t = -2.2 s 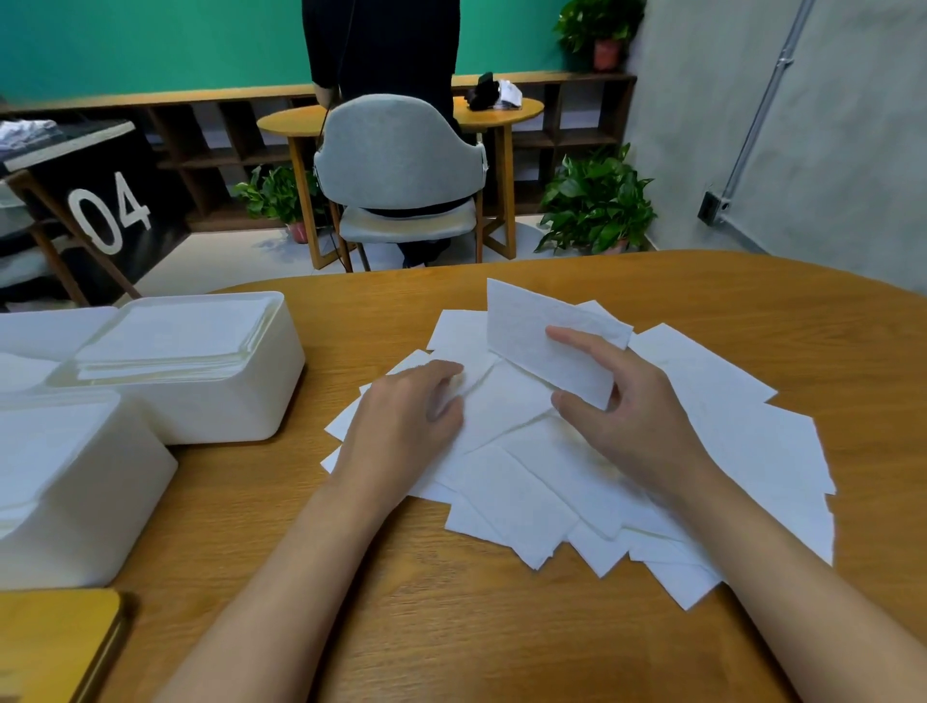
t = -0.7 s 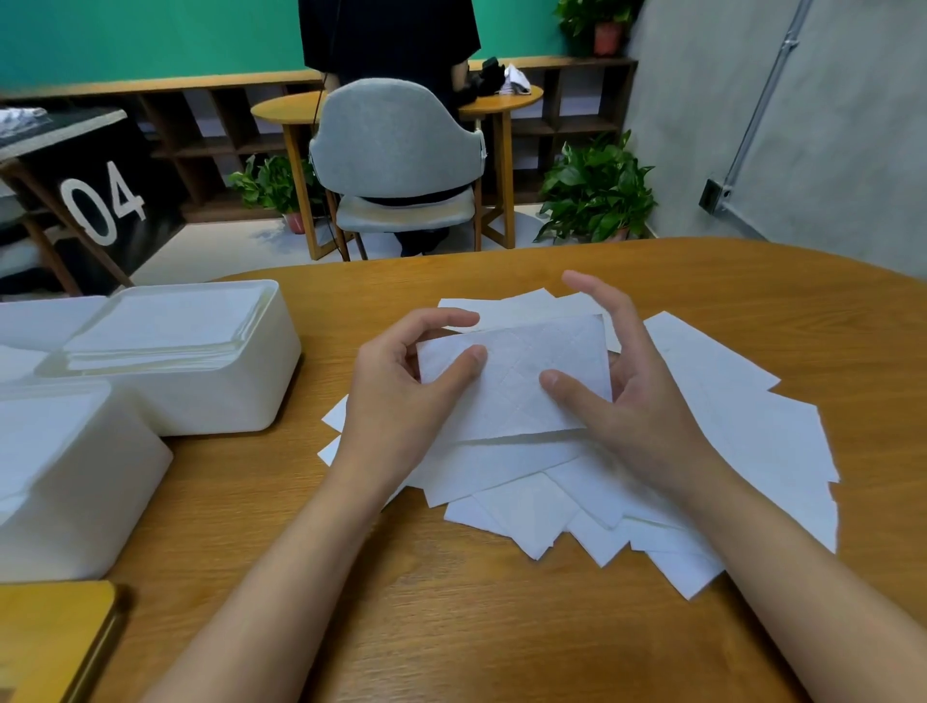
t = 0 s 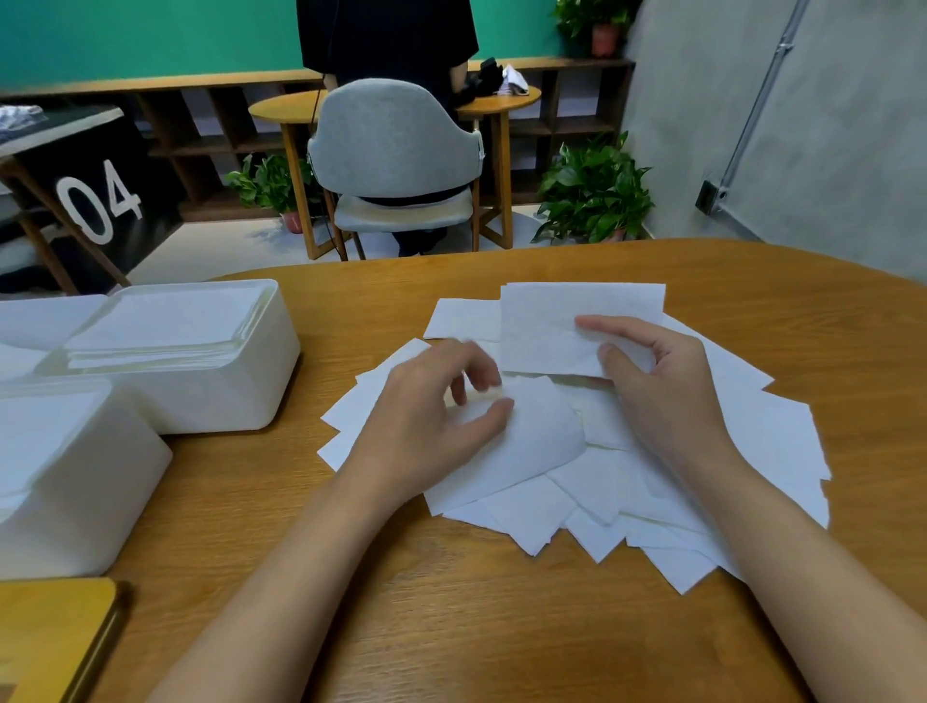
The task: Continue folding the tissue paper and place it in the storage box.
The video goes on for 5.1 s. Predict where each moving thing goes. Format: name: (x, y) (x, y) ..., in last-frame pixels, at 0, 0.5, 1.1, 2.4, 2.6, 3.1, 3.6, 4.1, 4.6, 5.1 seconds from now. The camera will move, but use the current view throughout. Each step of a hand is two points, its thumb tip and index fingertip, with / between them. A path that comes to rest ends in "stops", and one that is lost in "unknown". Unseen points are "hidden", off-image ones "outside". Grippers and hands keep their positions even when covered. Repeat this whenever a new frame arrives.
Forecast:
stack of white tissues: (579, 329) (565, 336) (542, 336) (559, 354) (581, 342) (568, 348) (541, 333) (529, 404) (519, 425) (529, 401)
white tissue: (510, 442) (512, 426) (513, 392) hidden hidden hidden hidden hidden hidden hidden
white tissue: hidden (572, 468) (572, 468) (572, 468) (572, 468) (574, 456) (553, 389) (515, 409) (516, 429) (529, 405)
left hand: (508, 402)/(495, 382) (504, 429)/(516, 409) (507, 395)/(513, 340) (503, 376)/(474, 328) (545, 473)/(552, 430) (559, 449)/(559, 450) (505, 369)/(511, 363) (503, 386)/(504, 355) (504, 393)/(506, 373) (499, 374)/(496, 347)
right hand: (608, 348)/(579, 318) (596, 352)/(567, 326) (548, 391)/(526, 363) (586, 359)/(566, 341) (603, 347)/(582, 328) (593, 352)/(570, 334) (589, 329)/(547, 370) (538, 393)/(533, 324) (528, 402)/(531, 306) (548, 379)/(556, 289)

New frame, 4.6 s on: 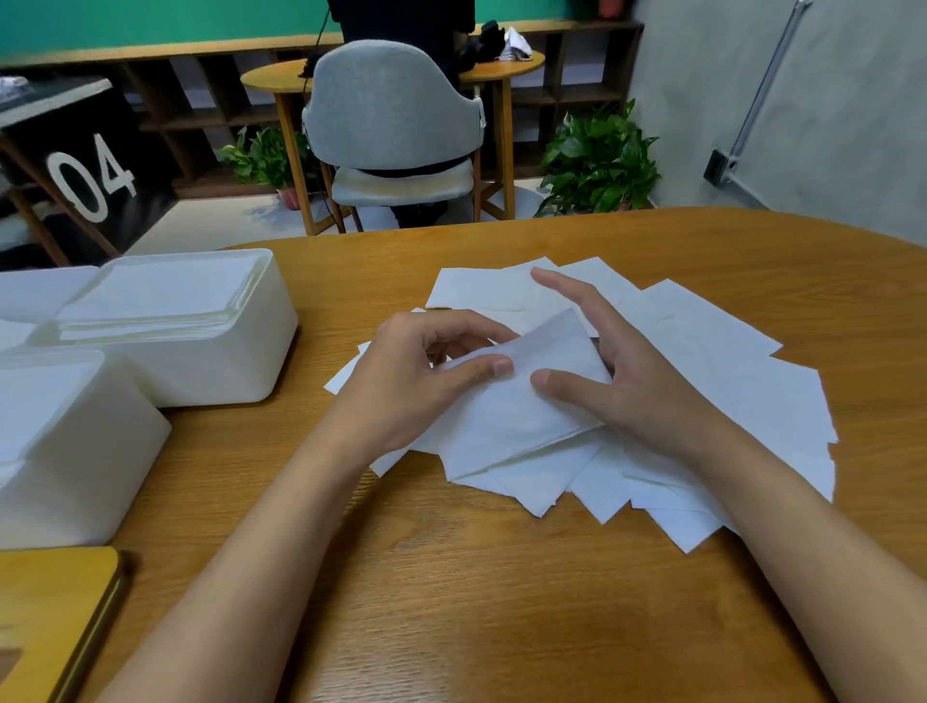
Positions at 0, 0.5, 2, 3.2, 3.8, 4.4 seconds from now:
stack of white tissues: (521, 394) (531, 370) (550, 309) (551, 332) (572, 320) (577, 313)
white tissue: (519, 397) (532, 372) hidden hidden hidden hidden
white tissue: (539, 480) (539, 480) (527, 385) hidden hidden hidden
white tissue: hidden hidden (583, 462) (583, 462) (583, 462) (545, 426)
left hand: (506, 361)/(508, 342) (501, 343)/(498, 315) (508, 345)/(506, 343) (498, 358)/(470, 308) (534, 397)/(513, 367) (494, 372)/(519, 343)
right hand: (531, 370)/(534, 271) (551, 346)/(561, 253) (548, 339)/(538, 348) (583, 339)/(556, 316) (603, 332)/(573, 304) (593, 322)/(573, 297)

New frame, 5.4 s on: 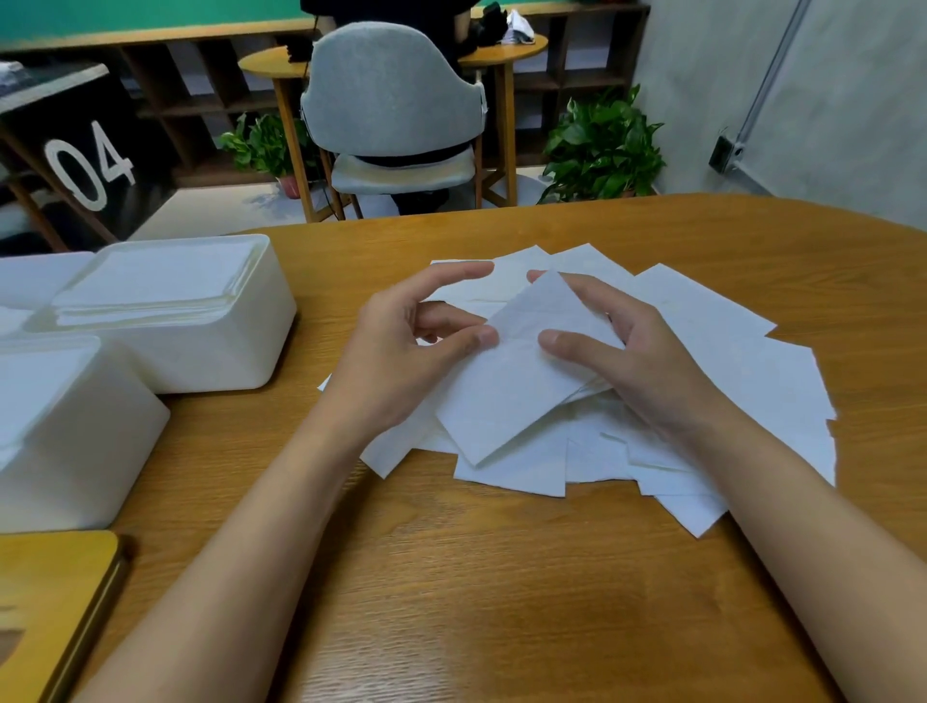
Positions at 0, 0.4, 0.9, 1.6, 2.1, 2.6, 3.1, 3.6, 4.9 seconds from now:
stack of white tissues: (536, 355) (521, 369) (530, 329) (570, 308) (566, 306) (554, 288) (519, 352) (538, 328) (573, 307)
white tissue: hidden hidden (469, 418) (469, 418) (475, 412) (507, 358) (511, 360) hidden hidden
white tissue: (521, 461) (521, 461) (521, 461) (521, 461) (521, 461) (521, 461) (521, 461) (521, 461) (508, 430)
left hand: (493, 333)/(486, 269) (495, 331)/(488, 280) (490, 326)/(465, 276) (493, 373)/(508, 362) (496, 368)/(501, 365) (511, 328)/(503, 289) (502, 336)/(493, 287) (491, 336)/(475, 283) (487, 382)/(496, 361)
right hand: (544, 331)/(532, 278) (528, 350)/(532, 258) (560, 335)/(540, 316) (598, 317)/(578, 282) (587, 316)/(565, 287) (551, 324)/(550, 325) (535, 339)/(546, 249) (573, 329)/(546, 315) (599, 312)/(573, 291)

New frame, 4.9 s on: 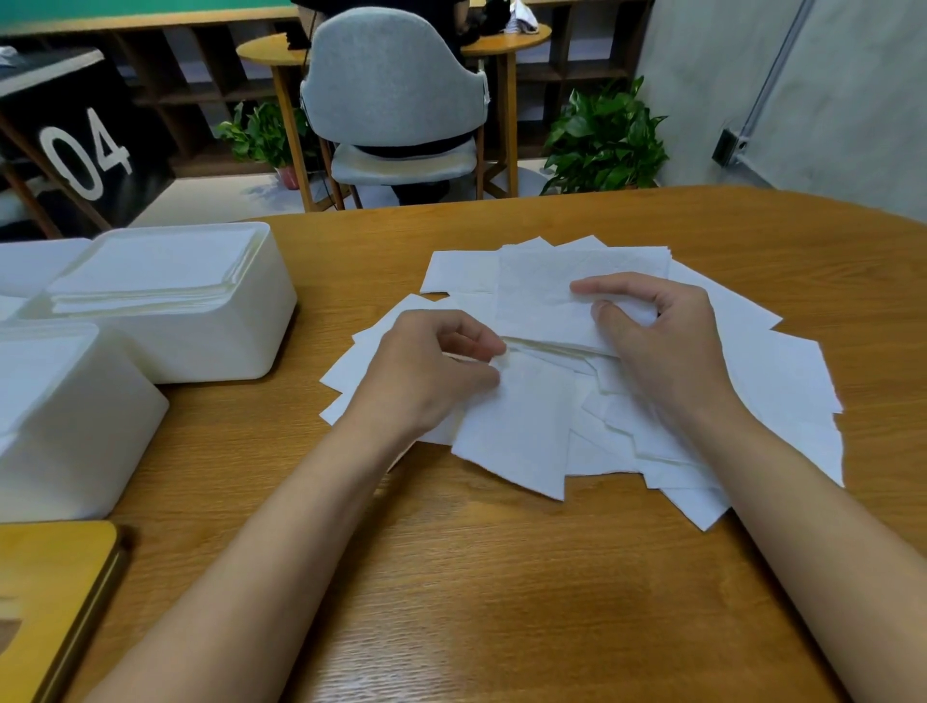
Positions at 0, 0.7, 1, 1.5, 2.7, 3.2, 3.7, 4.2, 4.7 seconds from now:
stack of white tissues: (579, 299) (541, 294) (525, 354) (533, 339) (558, 314) (585, 296) (535, 348) (532, 337) (564, 302)
white tissue: (519, 420) (507, 385) (510, 373) (534, 342) hidden hidden hidden hidden hidden
white tissue: hidden hidden (486, 436) (486, 436) (488, 370) (517, 325) (527, 353) (530, 340) hidden
left hand: (491, 374)/(500, 353) (512, 330)/(511, 294) (516, 317)/(507, 276) (513, 307)/(490, 267) (504, 365)/(506, 367) (529, 333)/(521, 283) (513, 344)/(508, 305) (504, 311)/(486, 265) (479, 349)/(456, 282)
right hand: (606, 304)/(579, 282) (548, 333)/(533, 311) (524, 355)/(533, 245) (555, 329)/(557, 257) (582, 318)/(552, 301) (554, 319)/(548, 324) (540, 340)/(545, 242) (555, 327)/(573, 220) (594, 314)/(567, 285)

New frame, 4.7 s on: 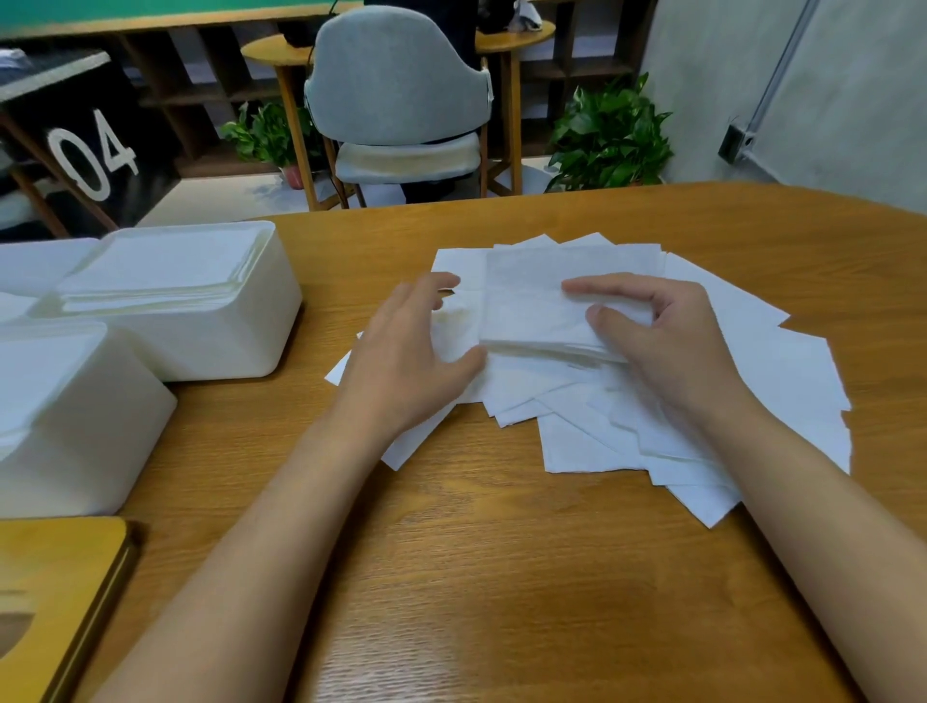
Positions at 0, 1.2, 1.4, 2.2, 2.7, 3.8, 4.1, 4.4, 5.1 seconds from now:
stack of white tissues: (568, 299) (585, 270) (568, 277) (572, 271) (586, 262) (532, 339) (527, 337) (529, 323) (564, 308)
white tissue: (423, 423) (494, 320) (514, 319) (517, 350) (528, 327) (521, 355) (525, 340) hidden hidden
left hand: (483, 346)/(460, 280) (488, 320)/(506, 307) (504, 335)/(521, 321) (473, 306)/(478, 295) (488, 308)/(487, 299) (498, 309)/(506, 302) (492, 288)/(487, 266) (481, 292)/(472, 262) (461, 353)/(438, 313)
right hand: (597, 310)/(571, 282) (581, 311)/(574, 255) (574, 330)/(559, 268) (571, 326)/(564, 309) (584, 295)/(567, 263) (535, 341)/(558, 227) (551, 326)/(575, 218) (547, 323)/(566, 221) (589, 315)/(564, 287)

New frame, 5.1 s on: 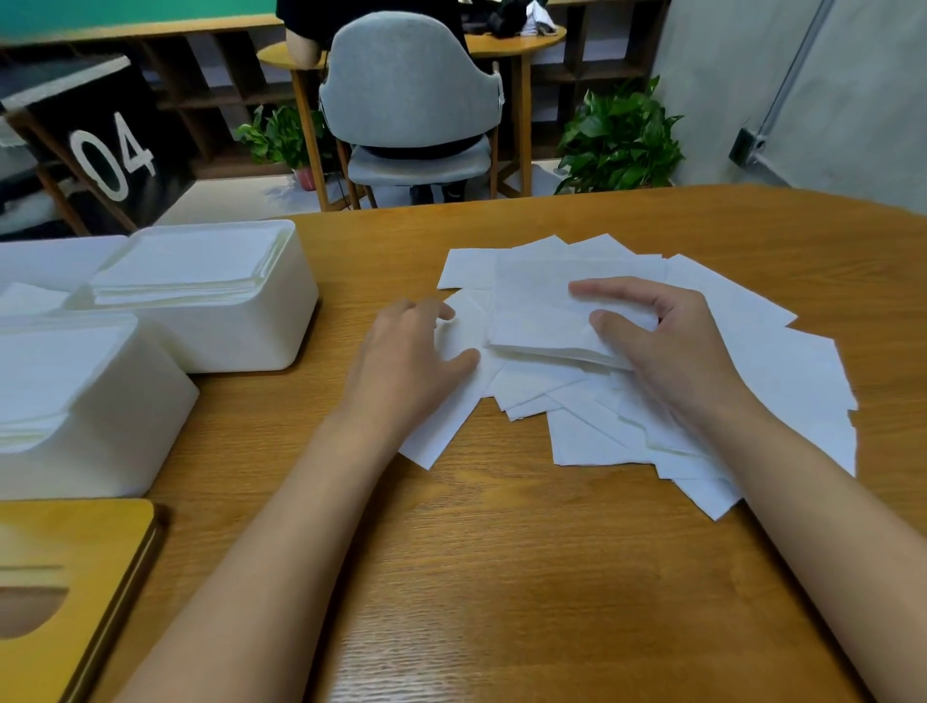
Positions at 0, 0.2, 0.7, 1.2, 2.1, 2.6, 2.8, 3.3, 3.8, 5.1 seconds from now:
stack of white tissues: (574, 306) (573, 308) (587, 292) (557, 306) (533, 335) (534, 330) (535, 331) (575, 305) (571, 304) (523, 348)
white tissue: (446, 406) (446, 406) (445, 381) (496, 396) (530, 338) hidden hidden hidden hidden hidden
white tissue: hidden hidden hidden hidden hidden hidden hidden (463, 339) (473, 338) (515, 357)
left hand: (472, 349)/(450, 311) (474, 350)/(452, 315) (418, 345)/(436, 306) (485, 343)/(490, 313) (492, 310)/(477, 283) (484, 312)/(470, 268) (487, 314)/(473, 268) (468, 354)/(459, 335) (422, 331)/(442, 327) (501, 331)/(499, 291)
right hand: (598, 313)/(574, 286) (599, 315)/(575, 286) (595, 305)/(582, 274) (530, 356)/(522, 339) (558, 326)/(581, 226) (559, 343)/(532, 305) (563, 341)/(536, 308) (599, 319)/(576, 279) (594, 316)/(574, 275) (530, 346)/(560, 237)

